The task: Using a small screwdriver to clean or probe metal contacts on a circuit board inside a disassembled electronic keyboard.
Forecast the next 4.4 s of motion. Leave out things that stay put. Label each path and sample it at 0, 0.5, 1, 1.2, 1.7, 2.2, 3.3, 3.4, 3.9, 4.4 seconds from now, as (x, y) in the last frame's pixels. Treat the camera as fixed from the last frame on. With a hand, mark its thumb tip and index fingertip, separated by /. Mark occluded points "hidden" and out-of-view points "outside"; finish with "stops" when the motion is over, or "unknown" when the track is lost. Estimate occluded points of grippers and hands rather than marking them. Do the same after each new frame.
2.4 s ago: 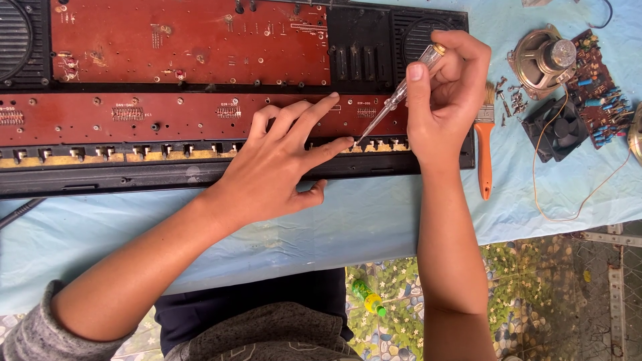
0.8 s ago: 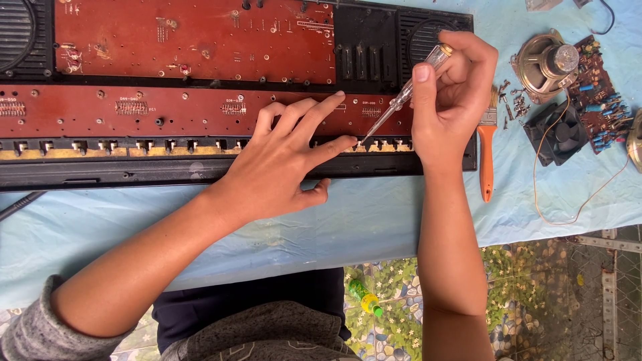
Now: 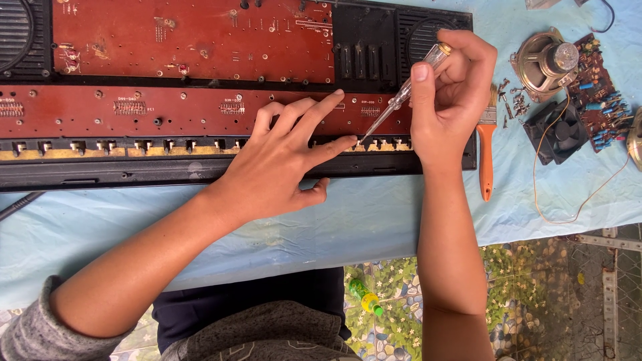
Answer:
left hand: (320, 178)/(353, 141) (320, 178)/(352, 140) (321, 177)/(354, 140) (322, 177)/(353, 140) (321, 178)/(348, 140) (322, 177)/(354, 140) (327, 177)/(354, 138) (326, 178)/(353, 138) (328, 178)/(354, 136) (327, 176)/(344, 126)
right hand: (422, 63)/(441, 40) (422, 62)/(441, 40) (423, 63)/(441, 39) (423, 63)/(441, 40) (423, 63)/(441, 39) (422, 63)/(440, 39) (433, 66)/(454, 40) (433, 66)/(454, 40) (429, 66)/(448, 44) (420, 68)/(439, 46)

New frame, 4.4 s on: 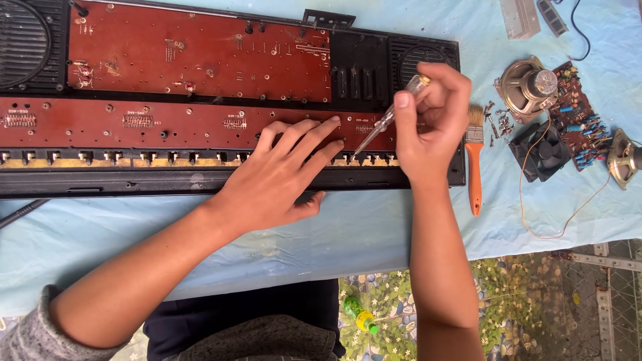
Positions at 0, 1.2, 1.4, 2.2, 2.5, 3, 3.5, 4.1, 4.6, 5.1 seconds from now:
left hand: (322, 190)/(338, 143) (294, 154)/(330, 133) (250, 138)/(322, 143) (140, 156)/(346, 173) (159, 150)/(348, 177) (232, 145)/(353, 202) (234, 150)/(354, 205) (269, 174)/(347, 199) (337, 299)/(338, 294) (339, 280)/(348, 286)
right hand: (407, 91)/(424, 72) (402, 93)/(419, 74) (396, 97)/(412, 78) (413, 90)/(434, 71) (413, 89)/(435, 73) (405, 93)/(424, 77) (396, 89)/(415, 67) (406, 90)/(430, 74) (414, 90)/(442, 72) (396, 96)/(421, 75)

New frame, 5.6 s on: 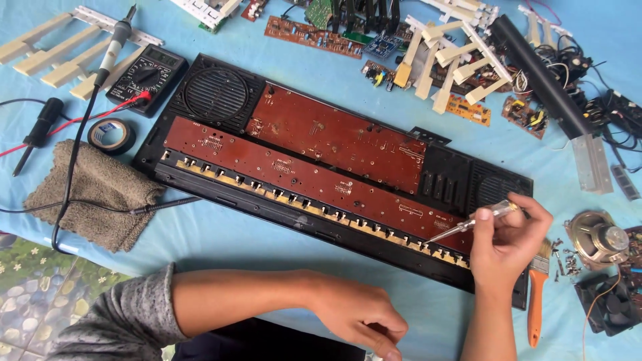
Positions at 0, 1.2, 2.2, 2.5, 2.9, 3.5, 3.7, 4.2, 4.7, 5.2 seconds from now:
clear-handled tester screwdriver: (470, 223) (469, 223) (497, 219) (477, 220) (480, 222) (470, 222) (472, 224) (468, 225) (458, 224) (442, 230)
left hand: (393, 358)/(375, 349) (411, 310)/(352, 318) (408, 325)/(359, 322) (401, 260)/(401, 217) (396, 260)/(397, 198) (397, 260)/(398, 198) (397, 260)/(397, 197) (393, 264)/(391, 201) (388, 272)/(391, 203) (388, 267)/(392, 200)
right hand: (488, 210)/(514, 202) (486, 210)/(511, 202) (527, 224)/(545, 210) (511, 219)/(526, 208) (510, 220)/(529, 211) (497, 224)/(516, 216) (498, 225)/(517, 214) (496, 224)/(518, 212) (479, 223)/(504, 221) (435, 230)/(462, 219)

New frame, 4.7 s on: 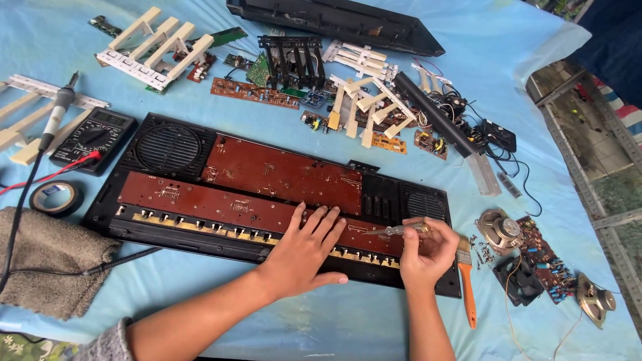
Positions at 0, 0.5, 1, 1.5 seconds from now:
clear-handled tester screwdriver: (396, 230) (384, 235) (415, 225) (411, 227)
right hand: (411, 226)/(428, 221) (379, 236)/(397, 223) (432, 228)/(430, 214) (422, 223)/(428, 217)

